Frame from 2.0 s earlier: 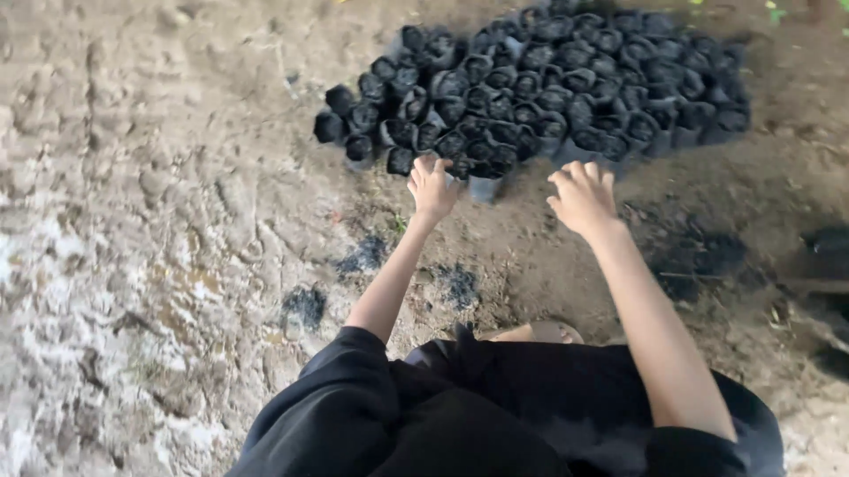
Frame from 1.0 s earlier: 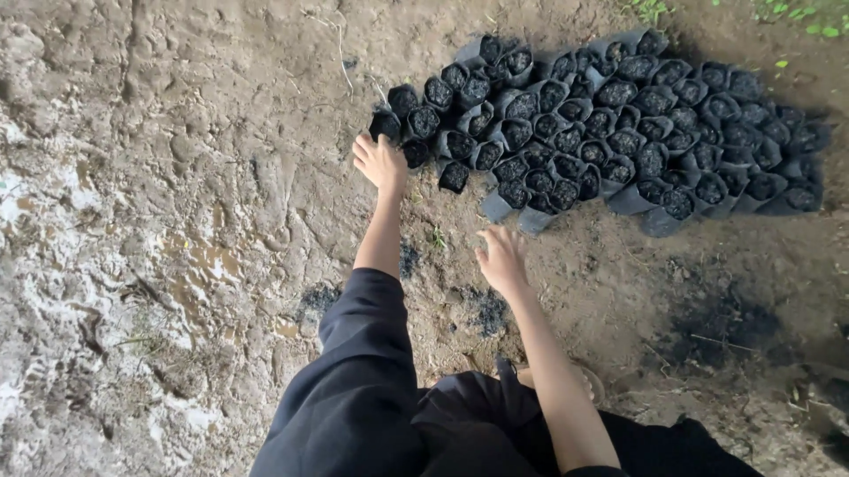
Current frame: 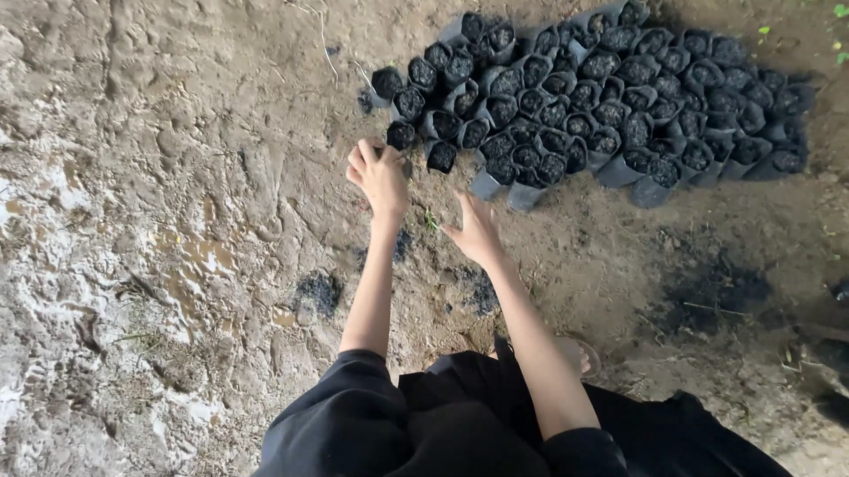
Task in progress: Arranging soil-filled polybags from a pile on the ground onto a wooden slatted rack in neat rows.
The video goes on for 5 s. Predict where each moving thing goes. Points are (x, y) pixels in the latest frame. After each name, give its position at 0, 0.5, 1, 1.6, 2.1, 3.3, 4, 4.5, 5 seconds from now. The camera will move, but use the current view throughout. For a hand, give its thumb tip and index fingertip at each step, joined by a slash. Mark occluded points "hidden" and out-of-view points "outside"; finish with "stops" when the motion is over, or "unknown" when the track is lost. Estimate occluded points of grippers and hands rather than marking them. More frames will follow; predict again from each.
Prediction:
black soil-filled polybag: (386, 158) (550, 186) (752, 209) outside outside outside outside outside outside
left hand: (400, 163)/(396, 162) (553, 200)/(549, 199) (779, 233)/(804, 198) outside outside outside outside outside outside
right hand: (441, 225)/(454, 195) (535, 206)/(555, 213) (681, 236)/(721, 232) outside outside outside outside outside outside

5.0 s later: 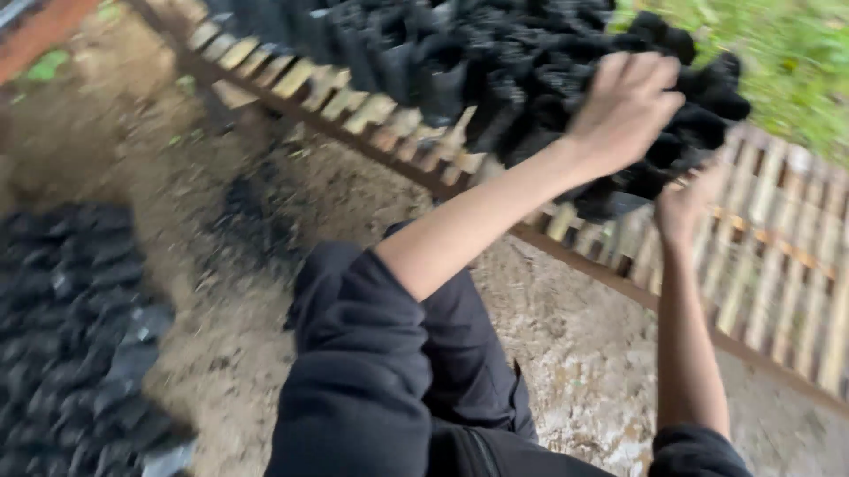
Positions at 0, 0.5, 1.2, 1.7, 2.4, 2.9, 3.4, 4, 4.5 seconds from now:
left hand: (649, 111)/(670, 105) (635, 97)/(649, 89) unknown
right hand: (671, 155)/(703, 137) (691, 148)/(697, 132) (308, 108)/(288, 91) (231, 262)/(212, 255) outside outside outside outside outside

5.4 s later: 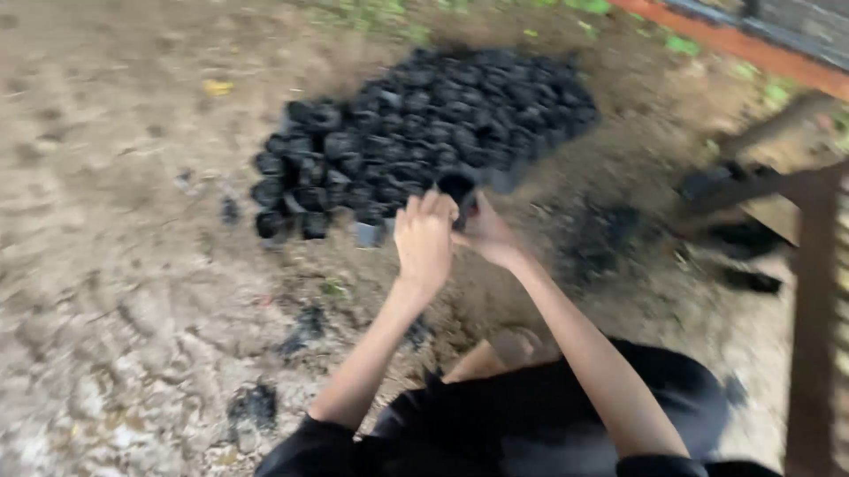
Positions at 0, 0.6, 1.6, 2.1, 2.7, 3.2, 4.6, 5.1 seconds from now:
black soil-filled polybag: (456, 197) (813, 240) outside outside outside outside hidden hidden
left hand: (454, 210)/(452, 219) (781, 229)/(773, 239) outside outside outside outside (693, 292)/(705, 282) (490, 222)/(487, 211)
right hand: (439, 237)/(459, 207) (704, 260)/(742, 231) outside outside outside outside (758, 377)/(782, 341) (512, 241)/(510, 217)

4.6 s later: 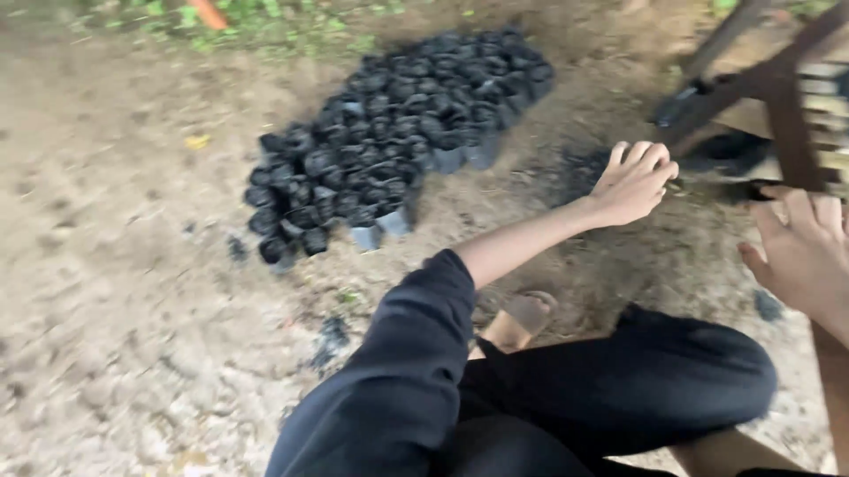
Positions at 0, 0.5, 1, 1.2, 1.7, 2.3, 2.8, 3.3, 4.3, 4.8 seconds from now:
black soil-filled polybag: (276, 253) (276, 253) (276, 253) (276, 253) (276, 253) (276, 253) (279, 252) (296, 253) (601, 64) outside
left hand: (657, 189)/(665, 175) (462, 181)/(457, 172) (354, 242)/(339, 232) (345, 259)/(332, 249) (351, 279)/(334, 270) (284, 267)/(270, 261) (285, 266)/(285, 268) (295, 268)/(293, 275) (594, 73)/(577, 37) (844, 189)/outside
right hand: (730, 245)/(742, 205) (488, 194)/(481, 173) (398, 231)/(387, 217) (387, 241)/(374, 226) (381, 245)/(360, 226) (371, 250)/(345, 229) (374, 247)/(351, 225) (335, 277)/(318, 230) (565, 120)/(582, 91) (793, 183)/(818, 168)

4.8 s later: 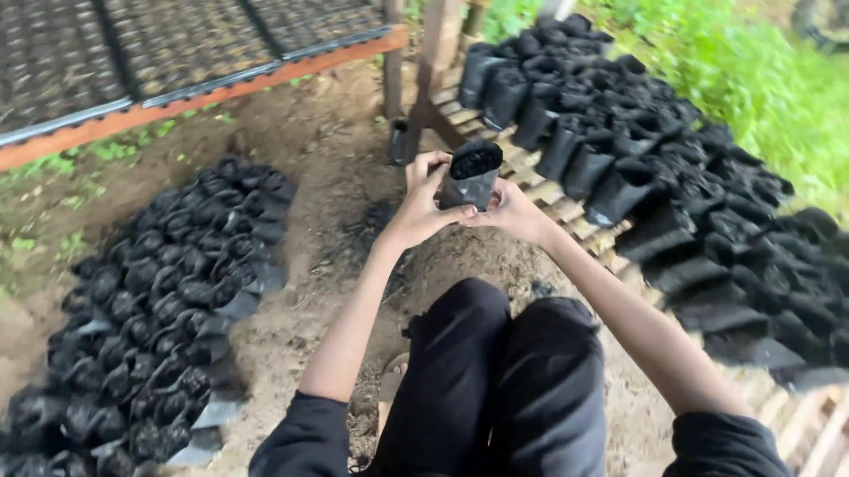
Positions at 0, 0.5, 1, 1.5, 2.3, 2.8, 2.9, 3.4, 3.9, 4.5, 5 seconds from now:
black soil-filled polybag: (471, 176) (659, 229) outside (827, 404) (811, 393) (809, 387) (808, 387) (825, 390) (833, 383) stops
left hand: (478, 214)/(461, 173) (659, 273)/(643, 226) outside (813, 373)/(823, 353) (786, 371)/(790, 364) (762, 371)/(785, 353) (756, 369)/(785, 352) (758, 373)/(795, 353) (755, 377)/(845, 370) (746, 349)/outside (740, 340)/outside
right hand: (454, 222)/(462, 201) (628, 271)/(637, 252) outside (779, 414)/(814, 416) (750, 399)/(804, 409) (742, 388)/(797, 404) (740, 387)/(795, 402) (752, 393)/(814, 411) (746, 386)/(821, 393) (764, 400)/(830, 413) (778, 394)/(830, 409)

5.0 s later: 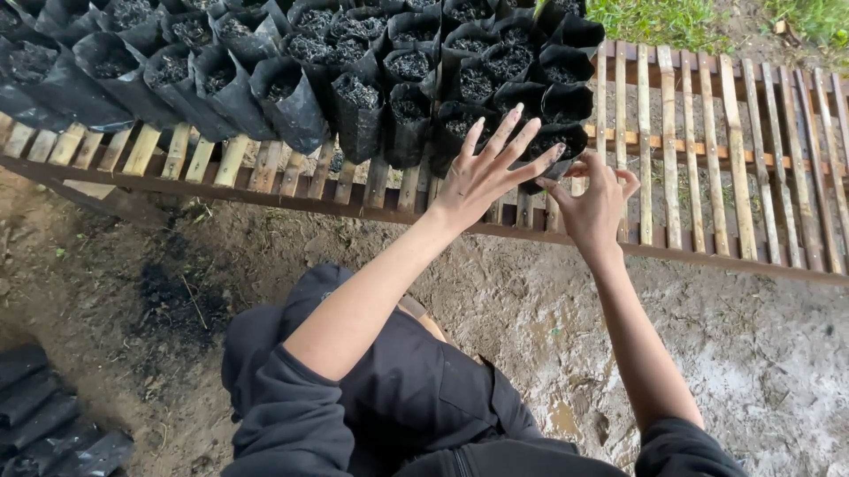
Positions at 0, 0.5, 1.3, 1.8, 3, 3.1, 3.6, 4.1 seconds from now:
left hand: (486, 160)/(557, 148) (498, 161)/(552, 143) (509, 173)/(542, 133) (513, 174)/(542, 134) (525, 179)/(543, 136) (526, 179)/(543, 135) (523, 170)/(533, 127) (329, 131)/(310, 111)
right hand: (538, 182)/(574, 164) (547, 186)/(569, 174) (554, 171)/(575, 164) (546, 188)/(573, 170) (557, 81)/(553, 50) (559, 82)/(554, 48) (586, 87)/(586, 46) (400, 62)/(385, 55)

